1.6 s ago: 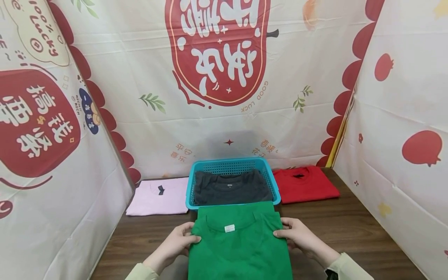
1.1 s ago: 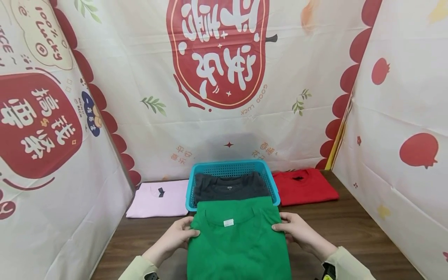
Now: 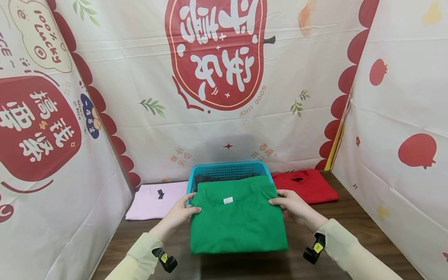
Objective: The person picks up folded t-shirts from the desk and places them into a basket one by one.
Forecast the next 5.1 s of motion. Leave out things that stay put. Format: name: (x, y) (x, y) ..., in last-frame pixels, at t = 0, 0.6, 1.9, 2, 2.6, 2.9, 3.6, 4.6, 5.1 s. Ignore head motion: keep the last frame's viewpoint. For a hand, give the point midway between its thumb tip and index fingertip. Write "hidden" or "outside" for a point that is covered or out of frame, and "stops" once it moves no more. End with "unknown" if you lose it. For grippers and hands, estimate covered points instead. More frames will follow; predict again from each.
green folded t-shirt: (237, 216) (236, 200) (233, 181) (233, 182) (233, 183) (233, 186) (233, 190) stops
left hand: (205, 200) (207, 187) (210, 168) (210, 168) (212, 169) (212, 171) (213, 176) (217, 189) (215, 187)
right hand: (275, 196) (273, 182) (267, 166) (268, 168) (265, 170) (262, 173) (260, 179) (261, 180) (259, 177)

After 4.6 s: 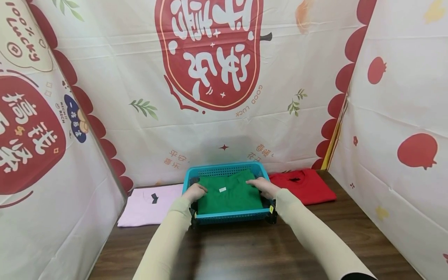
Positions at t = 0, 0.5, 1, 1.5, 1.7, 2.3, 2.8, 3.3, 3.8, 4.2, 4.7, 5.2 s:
pink folded t-shirt: (149, 205) (149, 205) (149, 205) (149, 205) (149, 205) (149, 205) (149, 205) (145, 206) (145, 219) (145, 238) (145, 267) (146, 273)
left hand: (213, 192) (211, 190) (170, 180) (135, 204) (131, 210) (132, 215) (139, 222) (138, 225) (134, 236) (128, 253) outside (113, 268)
right hand: (259, 182) (256, 179) (220, 195) (191, 235) (193, 229) (187, 227) (186, 226) (185, 225) (185, 238) (184, 256) outside (194, 271)

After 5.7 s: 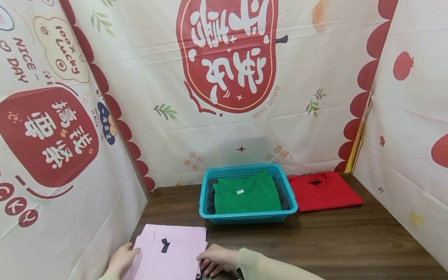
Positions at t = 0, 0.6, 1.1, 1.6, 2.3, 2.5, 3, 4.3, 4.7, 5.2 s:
pink folded t-shirt: (167, 254) (168, 255) (175, 259) (195, 261) (230, 260) (240, 260) (253, 261) stops
left hand: (142, 246) (145, 247) (152, 252) (168, 259) (201, 258) (211, 258) (224, 258) (229, 253) stops
right hand: (204, 263) (206, 264) (217, 264) (240, 264) (277, 261) (289, 262) (304, 261) (293, 253) stops

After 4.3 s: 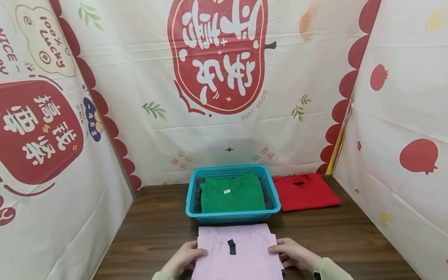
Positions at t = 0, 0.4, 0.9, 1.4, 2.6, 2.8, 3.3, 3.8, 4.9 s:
pink folded t-shirt: (237, 257) (238, 257) (238, 258) (237, 257) (236, 256) (237, 256) (237, 253) (238, 243) (238, 216)
left hand: (215, 251) (215, 252) (214, 250) (213, 248) (209, 249) (208, 248) (207, 246) (207, 234) (208, 210)
right hand: (275, 250) (273, 252) (273, 249) (273, 246) (276, 245) (276, 244) (277, 242) (278, 231) (277, 204)

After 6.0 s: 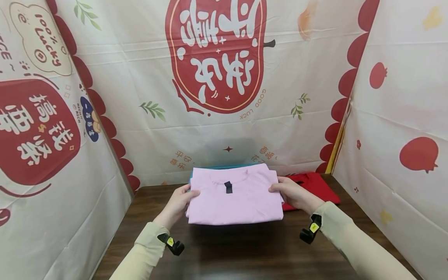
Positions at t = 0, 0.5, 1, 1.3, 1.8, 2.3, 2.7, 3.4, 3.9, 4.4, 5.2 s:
pink folded t-shirt: (234, 196) (234, 189) (234, 184) (233, 182) (232, 181) (232, 185) (232, 188) (231, 192) (232, 193) stops
left hand: (207, 190) (208, 184) (208, 178) (208, 176) (209, 175) (210, 178) (212, 181) (212, 185) (211, 187) (210, 190) (211, 185)
right hand: (272, 186) (272, 180) (271, 173) (270, 173) (267, 172) (266, 177) (266, 180) (263, 185) (264, 187) (265, 186) (282, 183)

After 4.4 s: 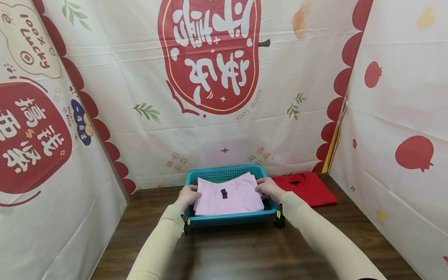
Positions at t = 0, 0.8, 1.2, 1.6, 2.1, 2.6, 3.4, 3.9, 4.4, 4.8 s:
left hand: (207, 191) (208, 187) (244, 187) (286, 200) (308, 220) (302, 220) (300, 221) stops
right hand: (262, 187) (279, 183) (305, 183) (328, 189) (343, 196) (340, 199) (337, 200) (337, 200) (338, 201) (340, 202)

